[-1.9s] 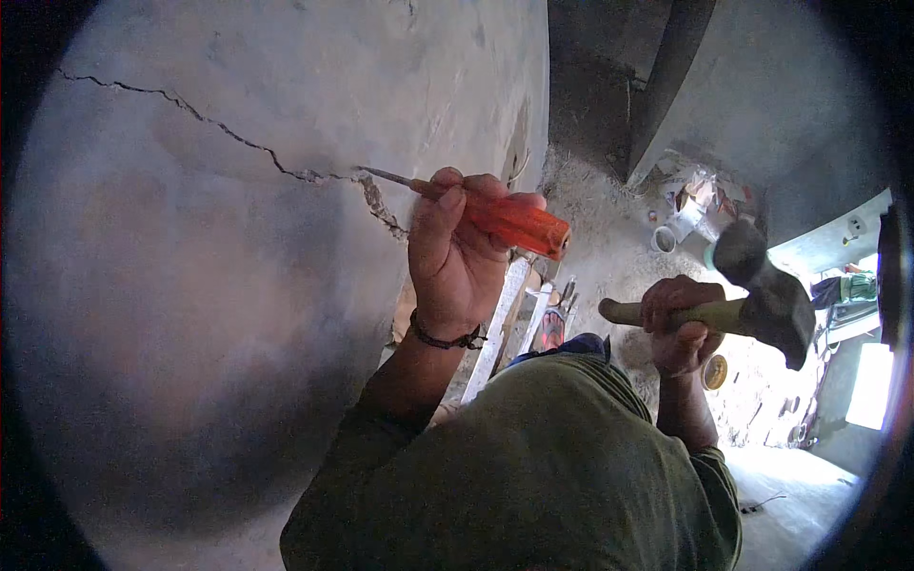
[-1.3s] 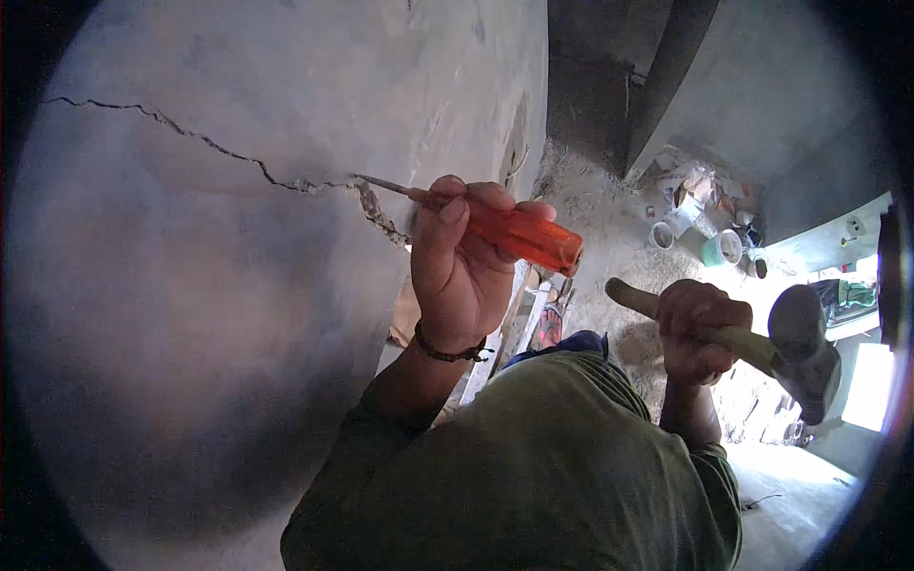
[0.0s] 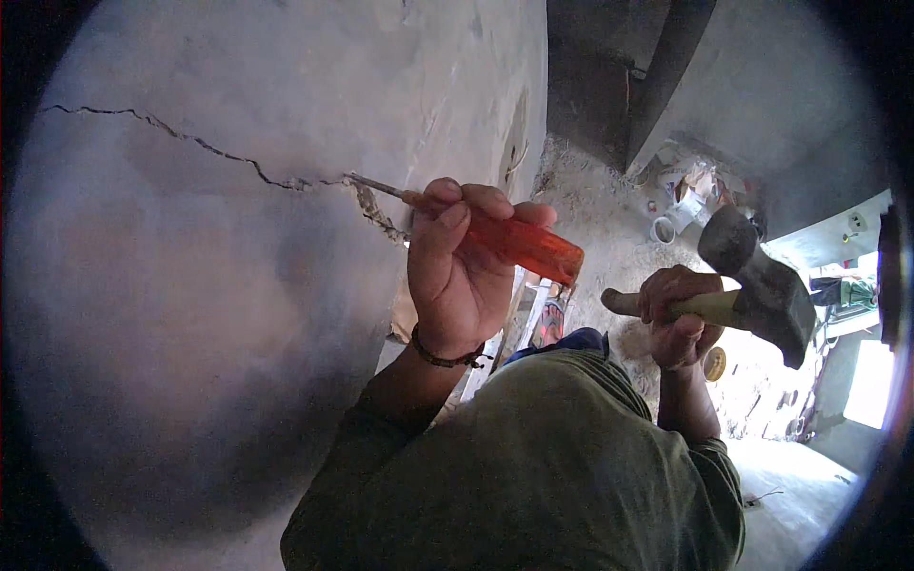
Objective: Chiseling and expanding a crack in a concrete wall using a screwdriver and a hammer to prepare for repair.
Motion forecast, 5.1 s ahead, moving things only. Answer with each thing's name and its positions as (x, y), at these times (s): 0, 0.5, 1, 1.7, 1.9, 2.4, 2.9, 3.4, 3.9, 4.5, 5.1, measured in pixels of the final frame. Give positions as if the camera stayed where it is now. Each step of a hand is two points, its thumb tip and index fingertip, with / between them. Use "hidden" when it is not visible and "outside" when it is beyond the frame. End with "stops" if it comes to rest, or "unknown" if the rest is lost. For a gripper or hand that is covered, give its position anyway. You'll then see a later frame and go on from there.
orange-handled screwdriver: (493, 233) (487, 215) (504, 225) (490, 223) (483, 227) (465, 231) (517, 246) (479, 221) (464, 196) (460, 198) (485, 246)
claw hammer with yellow-green handle: (725, 308) (771, 348) (757, 328) (728, 303) (746, 342) (762, 395) (755, 331) (735, 324) (680, 300) (748, 350) (743, 271)
left hand: (453, 209)/(455, 185) (437, 190)/(449, 169) (462, 198)/(483, 186) (442, 202)/(464, 186) (425, 205)/(454, 190) (401, 208)/(440, 191) (481, 216)/(493, 205) (435, 194)/(445, 180) (402, 170)/(433, 162) (398, 174)/(428, 166) (443, 223)/(457, 203)
right hand: (693, 329)/(675, 286) (734, 368)/(708, 309) (717, 346)/(696, 291) (701, 326)/(678, 283) (709, 366)/(688, 310) (722, 414)/(693, 358) (716, 351)/(694, 299) (700, 346)/(679, 297) (638, 323)/(642, 300) (658, 343)/(662, 298) (690, 288)/(690, 284)

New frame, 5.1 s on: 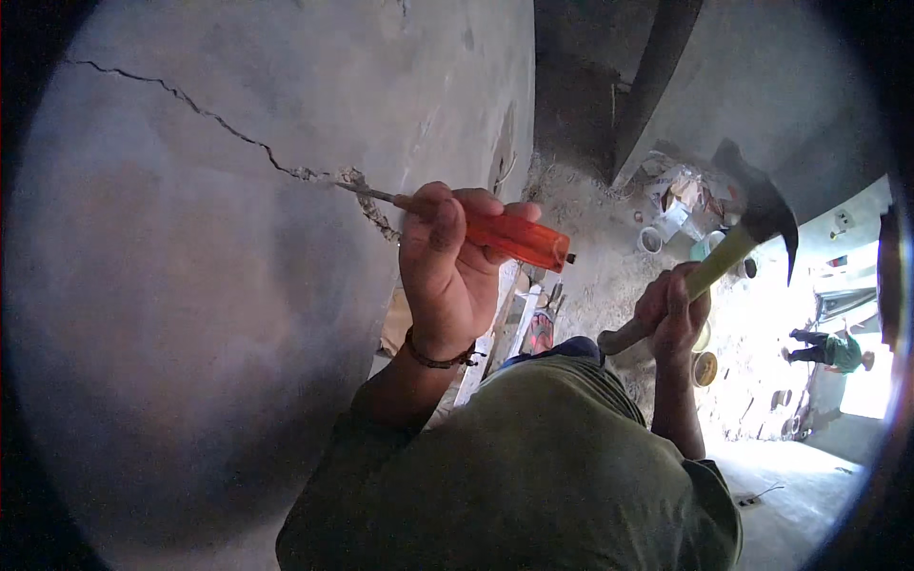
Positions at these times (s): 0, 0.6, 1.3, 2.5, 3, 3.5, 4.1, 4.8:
orange-handled screwdriver: (480, 228) (455, 225) (465, 223) (474, 186) (459, 184) (528, 232) (485, 242) (449, 217)
claw hammer with yellow-green handle: (725, 254) (664, 331) (642, 295) (720, 326) (665, 275) (688, 284) (681, 282) (630, 314)
left hand: (441, 207)/(454, 190) (398, 203)/(428, 187) (436, 199)/(453, 185) (416, 166)/(435, 148) (404, 168)/(431, 152) (518, 205)/(520, 197) (454, 217)/(464, 203) (394, 191)/(427, 186)
right hand: (675, 274)/(674, 271) (605, 328)/(617, 331) (589, 302)/(598, 313) (615, 298)/(631, 301) (613, 293)/(626, 298) (616, 289)/(629, 298) (616, 298)/(630, 305) (587, 316)/(596, 324)

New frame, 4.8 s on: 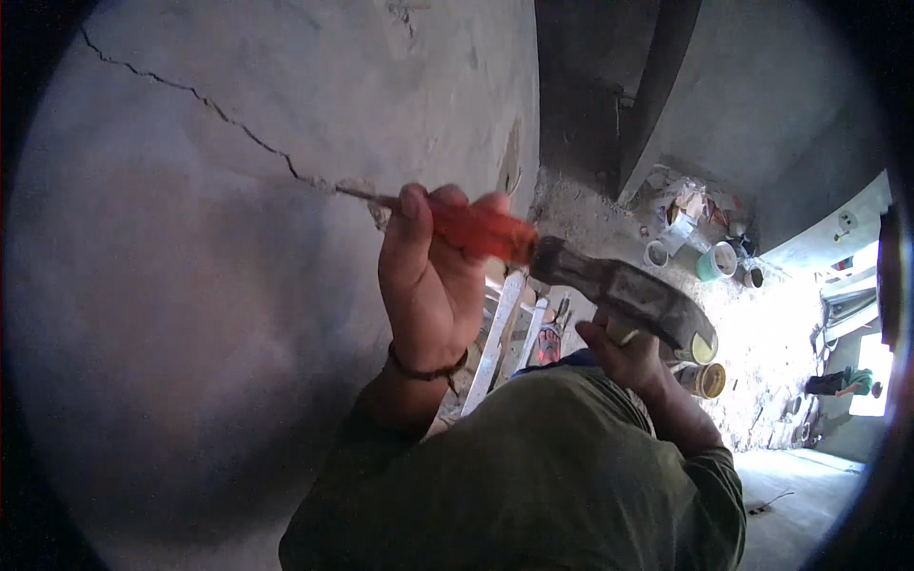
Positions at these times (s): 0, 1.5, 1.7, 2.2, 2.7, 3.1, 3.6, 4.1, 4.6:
orange-handled screwdriver: (450, 223) (472, 235) (471, 231) (451, 235) (456, 229) (450, 275) (502, 271) (479, 248) (475, 241)
claw hammer with yellow-green handle: (628, 317) (744, 371) (650, 317) (684, 333) (750, 388) (674, 323) (660, 300) (653, 291) (661, 286)
left hand: (398, 199)/(429, 194) (415, 210)/(446, 198) (416, 206)/(449, 189) (386, 213)/(425, 202) (399, 204)/(430, 189) (421, 247)/(434, 227) (485, 243)/(489, 230) (442, 225)/(456, 211) (431, 221)/(448, 206)
right hand: (587, 321)/(596, 328) (667, 340)/(661, 339) (598, 317)/(609, 333) (612, 322)/(616, 329) (671, 351)/(665, 350) (615, 318)/(628, 322) (608, 312)/(619, 316) (602, 307)/(615, 311) (610, 301)/(619, 308)

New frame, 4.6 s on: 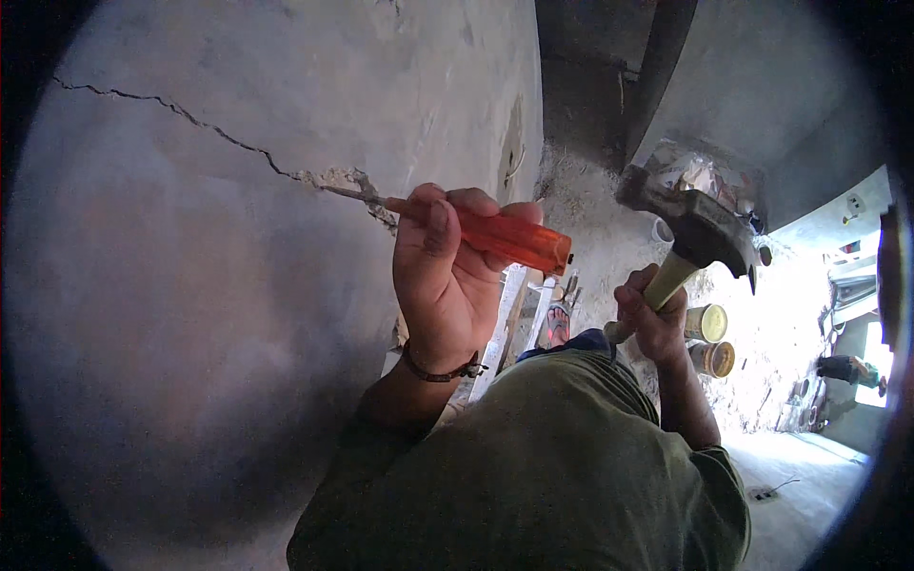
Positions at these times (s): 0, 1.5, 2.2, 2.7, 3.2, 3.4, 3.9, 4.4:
orange-handled screwdriver: (477, 230) (449, 187) (522, 218) (490, 220) (476, 217) (461, 217) stops
claw hammer with yellow-green handle: (674, 273) (682, 271) (690, 241) (676, 253) (638, 313) (678, 322) (675, 326) (744, 323)
left hand: (429, 210)/(448, 192) (389, 174)/(422, 159) (491, 187)/(515, 179) (450, 198)/(467, 186) (423, 195)/(452, 187) (407, 196)/(436, 186) (422, 194)/(451, 184) (416, 195)/(447, 182)
right hand: (622, 288)/(631, 294) (614, 282)/(624, 288) (632, 274)/(641, 280) (625, 279)/(635, 284) (598, 312)/(608, 308) (618, 311)/(622, 312) (605, 317)/(614, 319) (657, 308)/(653, 311)

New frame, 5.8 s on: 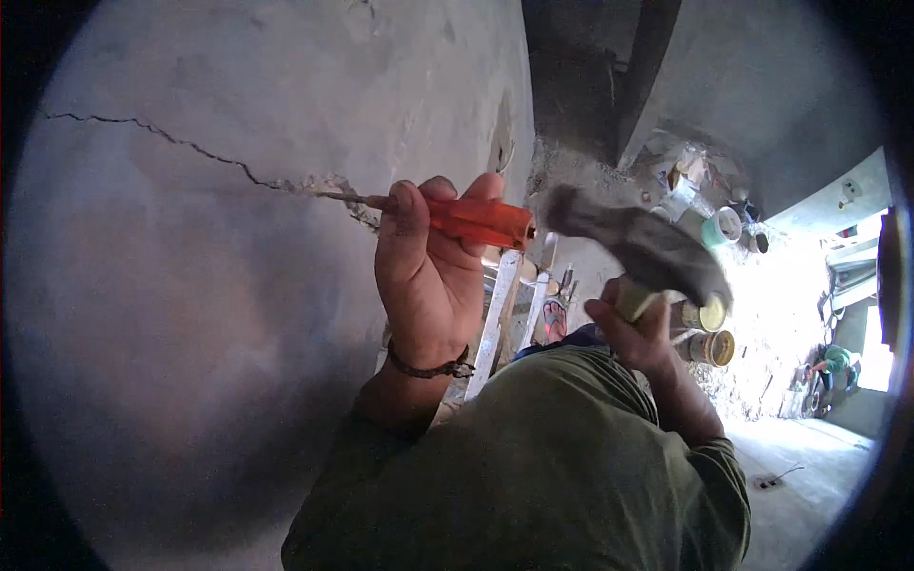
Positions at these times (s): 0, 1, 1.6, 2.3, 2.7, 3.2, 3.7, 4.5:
orange-handled screwdriver: (447, 216) (458, 230) (462, 223) (452, 215) (440, 216) (425, 218) (433, 253) (481, 231)
claw hammer with yellow-green handle: (638, 290) (663, 296) (687, 288) (654, 296) (619, 290) (678, 313) (632, 300) (644, 259)
left hand: (393, 192)/(422, 183) (412, 207)/(444, 202) (417, 200)/(450, 195) (403, 195)/(434, 187) (396, 190)/(426, 183) (390, 195)/(418, 193) (415, 214)/(419, 211) (453, 207)/(460, 196)
right hand: (594, 300)/(601, 302) (612, 306)/(618, 310) (632, 296)/(641, 301) (591, 299)/(596, 308) (587, 296)/(591, 307) (595, 309)/(598, 308) (585, 304)/(595, 311) (599, 274)/(610, 279)

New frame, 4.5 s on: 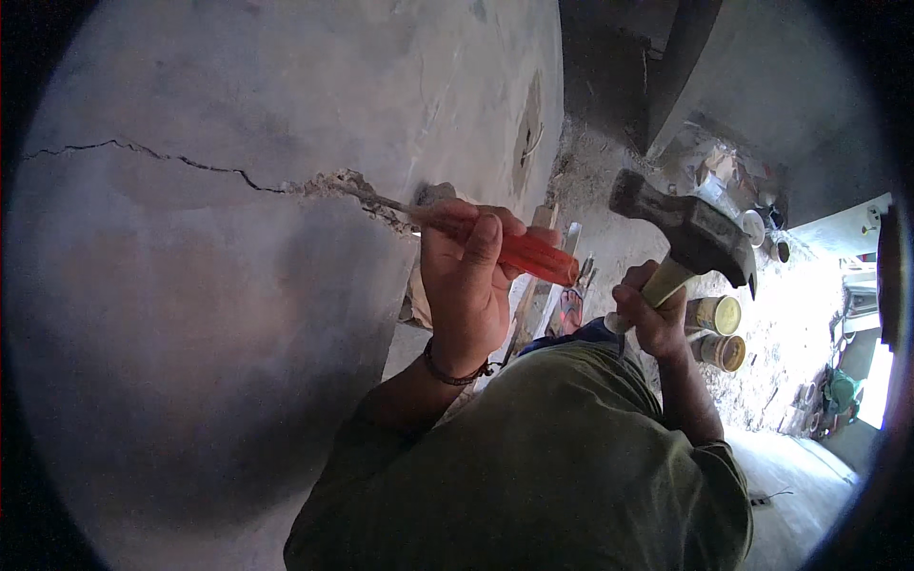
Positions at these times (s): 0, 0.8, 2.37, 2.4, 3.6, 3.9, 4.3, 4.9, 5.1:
orange-handled screwdriver: (503, 247) (467, 275) (520, 241) (520, 240) (487, 211) (491, 203) (493, 200) (406, 168) (375, 194)
claw hammer with yellow-green handle: (668, 278) (658, 267) (668, 246) (668, 246) (665, 237) (687, 272) (667, 303) (630, 293) (577, 279)
left hand: (475, 221)/(483, 207) (450, 234)/(462, 237) (493, 214)/(500, 192) (498, 218)/(504, 194) (448, 193)/(451, 167) (444, 184)/(457, 158) (423, 184)/(453, 155) (350, 156)/(394, 128) (327, 184)/(369, 159)
right hand: (620, 288)/(631, 294) (613, 287)/(619, 291) (622, 270)/(628, 277) (622, 268)/(629, 277) (622, 265)/(631, 266) (630, 287)/(639, 291) (618, 310)/(624, 312) (620, 334)/(629, 313) (587, 329)/(596, 304)

